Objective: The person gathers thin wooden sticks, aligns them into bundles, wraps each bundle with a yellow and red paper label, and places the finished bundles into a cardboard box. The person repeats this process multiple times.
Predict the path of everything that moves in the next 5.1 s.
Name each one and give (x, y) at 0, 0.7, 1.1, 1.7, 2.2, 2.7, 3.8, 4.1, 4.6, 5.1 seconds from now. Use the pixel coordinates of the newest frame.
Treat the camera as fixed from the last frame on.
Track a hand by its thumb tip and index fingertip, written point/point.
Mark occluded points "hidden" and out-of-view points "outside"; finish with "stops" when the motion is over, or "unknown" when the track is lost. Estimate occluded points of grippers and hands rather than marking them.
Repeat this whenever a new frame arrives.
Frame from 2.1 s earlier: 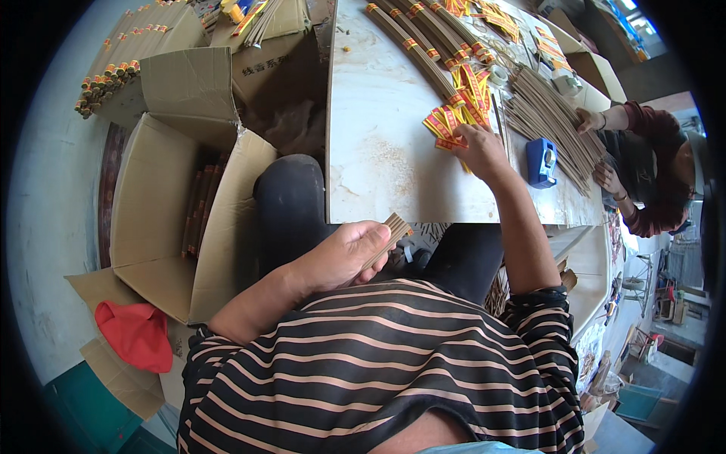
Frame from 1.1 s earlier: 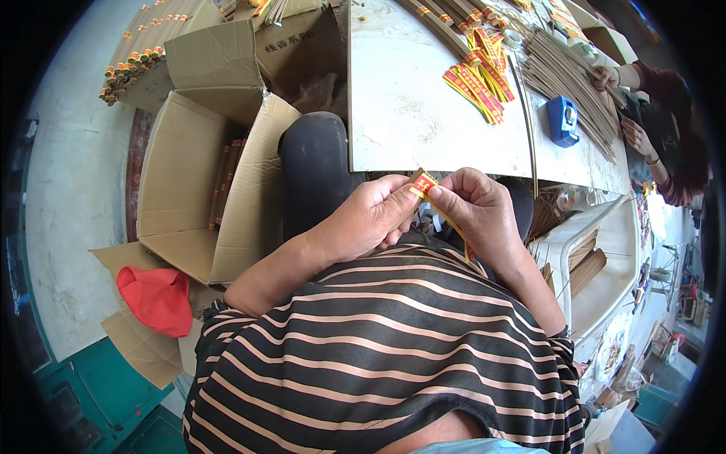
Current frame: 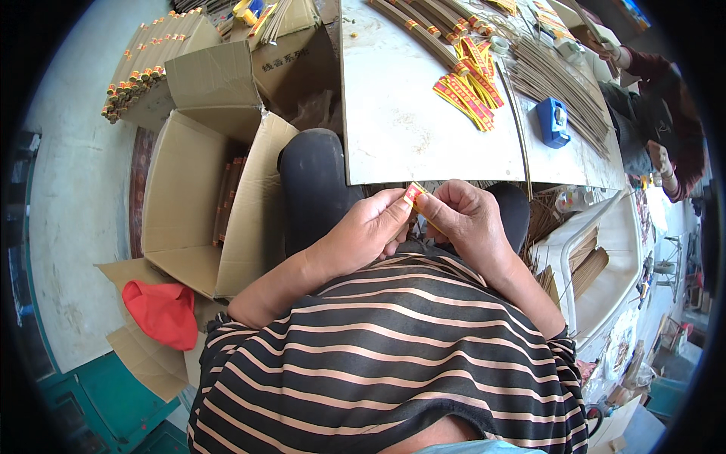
bundle of thin wooden sticks: (395, 218) (402, 230) (404, 230) (408, 220) (423, 231) (429, 233) (422, 256) (425, 253) (410, 234) (399, 241)
yellow and red paper label: (415, 195) (424, 197) (426, 197) (425, 195) (438, 206) (443, 209) (452, 240) (457, 242) (433, 201) (432, 204)
left hand: (410, 199)/(422, 209) (413, 192)/(417, 226) (414, 195)/(420, 226) (417, 196)/(427, 212) (431, 210)/(432, 188) (438, 214)/(414, 176) (440, 215)/(449, 202) (446, 218)/(449, 198) (427, 202)/(429, 203) (414, 189)/(433, 201)
right hand: (421, 197)/(428, 213) (427, 203)/(434, 219) (428, 206)/(439, 219) (431, 202)/(449, 209) (441, 213)/(428, 213) (444, 219)/(430, 212) (458, 242)/(451, 239) (470, 228)/(458, 232) (436, 210)/(439, 217) (439, 205)/(434, 193)

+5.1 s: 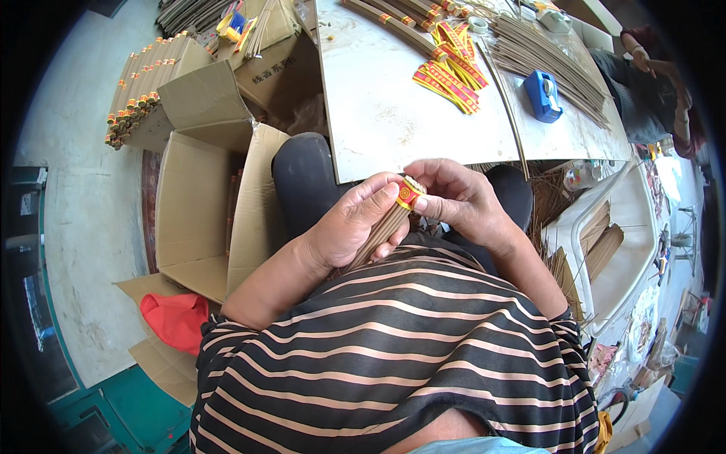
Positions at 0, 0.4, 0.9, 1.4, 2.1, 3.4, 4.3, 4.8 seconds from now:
bundle of thin wooden sticks: (380, 233) (383, 241) (387, 230) (389, 220) (389, 221) (367, 233) (373, 217) (370, 215)
yellow and red paper label: (410, 193) (419, 196) (414, 191) (415, 184) (413, 186) (400, 180) (397, 178) (395, 176)
piece of clear tape: hidden hidden hidden hidden (551, 110) (472, 172) (408, 185) (410, 188)
left hand: (388, 180)/(413, 190) (416, 200)/(422, 209) (414, 188)/(417, 204) (413, 180)/(419, 196) (410, 180)/(416, 197) (406, 185)/(409, 196) (409, 198)/(406, 195) (410, 195)/(404, 192)
right hand: (415, 193)/(412, 182) (420, 208)/(421, 200) (526, 105)/(522, 103) (546, 99)/(550, 106) (550, 111)/(550, 116) (489, 170)/(489, 175) (409, 190)/(412, 191) (415, 195)/(420, 198)

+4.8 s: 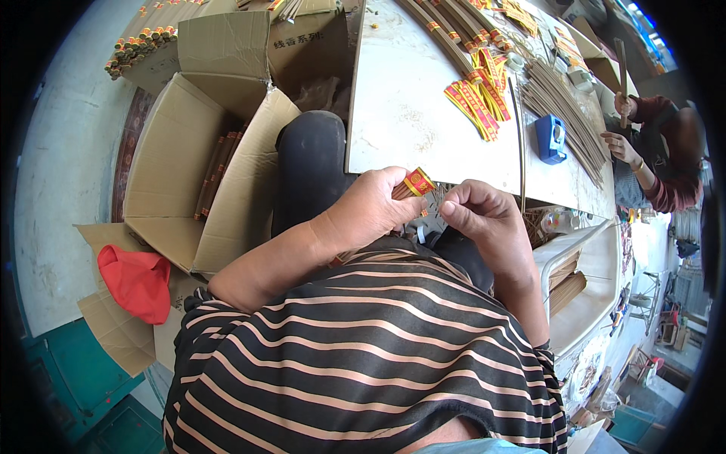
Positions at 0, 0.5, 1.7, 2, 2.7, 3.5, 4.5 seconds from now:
bundle of thin wooden sticks: (383, 213) (388, 212) (385, 222) (381, 227) (379, 223) (398, 207) (396, 213)
left hand: (431, 204)/(421, 199) (425, 203)/(421, 197) (424, 188)/(429, 205) (423, 189)/(429, 204) (424, 188)/(426, 198) (427, 205)/(427, 196) (421, 185)/(427, 202)
right hand: (442, 207)/(443, 209) (427, 199)/(427, 200) (432, 200)/(435, 203) (430, 202)/(437, 204) (444, 207)/(445, 213) (430, 199)/(435, 204) (426, 197)/(438, 203)

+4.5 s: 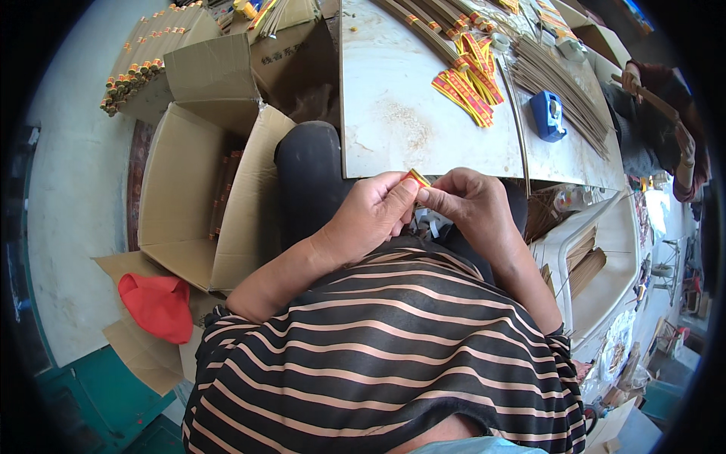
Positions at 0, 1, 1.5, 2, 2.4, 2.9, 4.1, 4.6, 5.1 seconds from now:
bundle of thin wooden sticks: (392, 213) (380, 226) (378, 225) (378, 235) (269, 43) (517, 154) (424, 129) (462, 121) (441, 129)
yellow and red paper label: (416, 182) (414, 184) (412, 185) (415, 189) hidden (359, 107) (465, 241) (446, 239) (429, 237)
left hand: (413, 182)/(423, 198) (404, 168)/(422, 162) (402, 167)/(423, 160) (401, 168)/(441, 165) unknown
right hand: (421, 194)/(435, 198) (422, 193)/(419, 190) (425, 193)/(419, 191) (426, 198)/(417, 196) (441, 237)/(425, 239) (531, 155)/(522, 117) (402, 154)/(419, 161) (418, 121)/(424, 119) (441, 102)/(444, 86)

